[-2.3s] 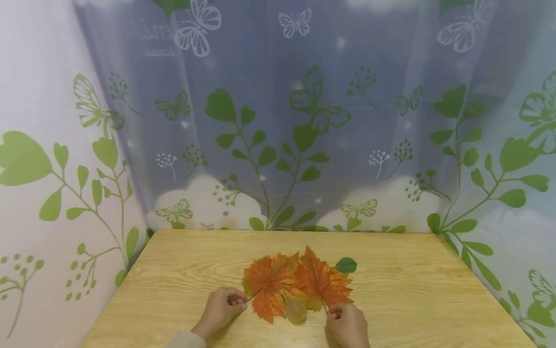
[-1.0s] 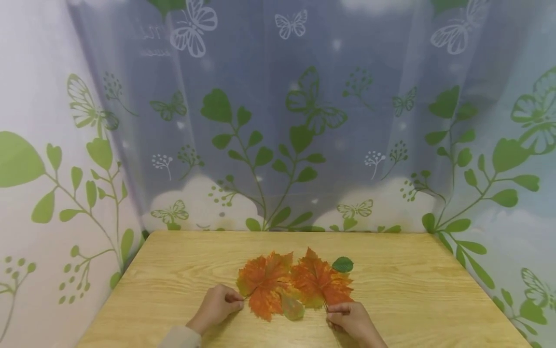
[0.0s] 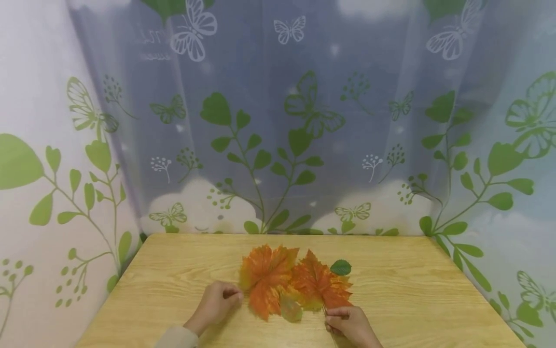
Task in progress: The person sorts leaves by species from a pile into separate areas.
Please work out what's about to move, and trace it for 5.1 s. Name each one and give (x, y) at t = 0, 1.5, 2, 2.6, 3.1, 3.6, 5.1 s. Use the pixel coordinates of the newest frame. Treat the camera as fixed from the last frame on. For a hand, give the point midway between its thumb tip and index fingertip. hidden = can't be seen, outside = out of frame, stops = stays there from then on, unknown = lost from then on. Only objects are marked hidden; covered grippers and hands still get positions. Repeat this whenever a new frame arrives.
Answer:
orange maple leaf: (267, 276) (190, 281) (187, 283) (185, 284) (186, 284) (186, 284) (176, 285)
orange maple leaf: (320, 283) (317, 283) (317, 283) (316, 283) (316, 283) (318, 281) (212, 270)
left hand: (246, 290) (180, 303) (178, 313) stops
right hand: (324, 311) (323, 311) (323, 311) (323, 311) (323, 311) (325, 306) (214, 291)

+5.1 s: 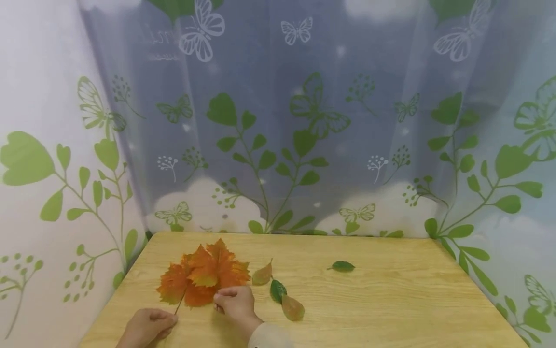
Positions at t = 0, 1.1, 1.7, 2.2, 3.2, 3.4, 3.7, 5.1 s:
orange maple leaf: (216, 269) (219, 279) stops
right hand: (218, 290) (213, 306) (211, 307) (209, 307) (210, 305) (215, 299) (248, 280) (300, 304)

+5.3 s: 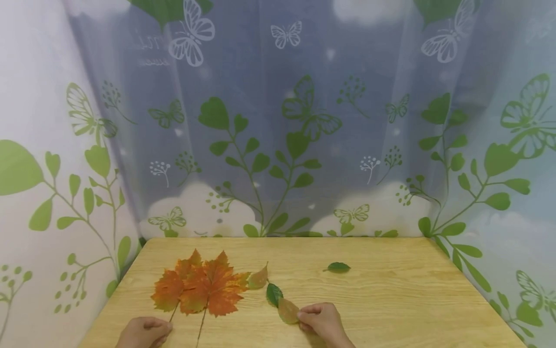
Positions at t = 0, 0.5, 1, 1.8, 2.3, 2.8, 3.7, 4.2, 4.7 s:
left hand: (178, 320) (178, 320) (178, 318) (241, 267) (255, 279) (255, 279) (253, 279) (250, 275) (245, 279)

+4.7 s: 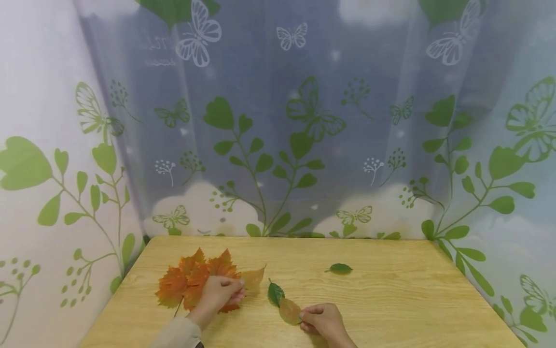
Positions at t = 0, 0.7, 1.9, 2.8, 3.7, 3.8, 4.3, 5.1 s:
small yellow-brown leaf: (290, 311) (291, 311) (291, 310) (273, 292) (257, 325) stops
small yellow-brown leaf: (252, 280) (256, 327) (259, 339) (260, 341) (260, 342) (260, 343) (262, 343) (265, 342)
left hand: (248, 278) (247, 323) (247, 337) stops
right hand: (300, 308) (299, 308) (300, 307) (285, 286) (271, 315) (272, 317) stops

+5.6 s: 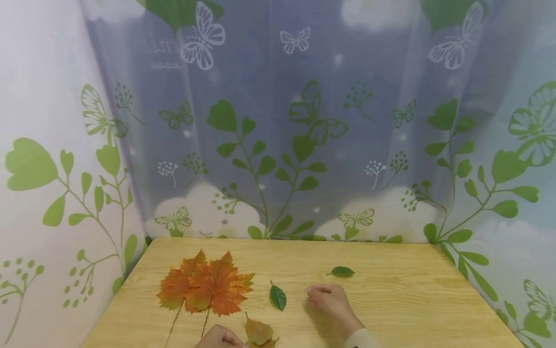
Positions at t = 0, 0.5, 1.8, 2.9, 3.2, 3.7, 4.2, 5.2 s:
left hand: (248, 339) (245, 341) (246, 341) (246, 340) (246, 341) (246, 340) (241, 324) (269, 279)
right hand: (307, 284) (337, 271) (348, 267) stops

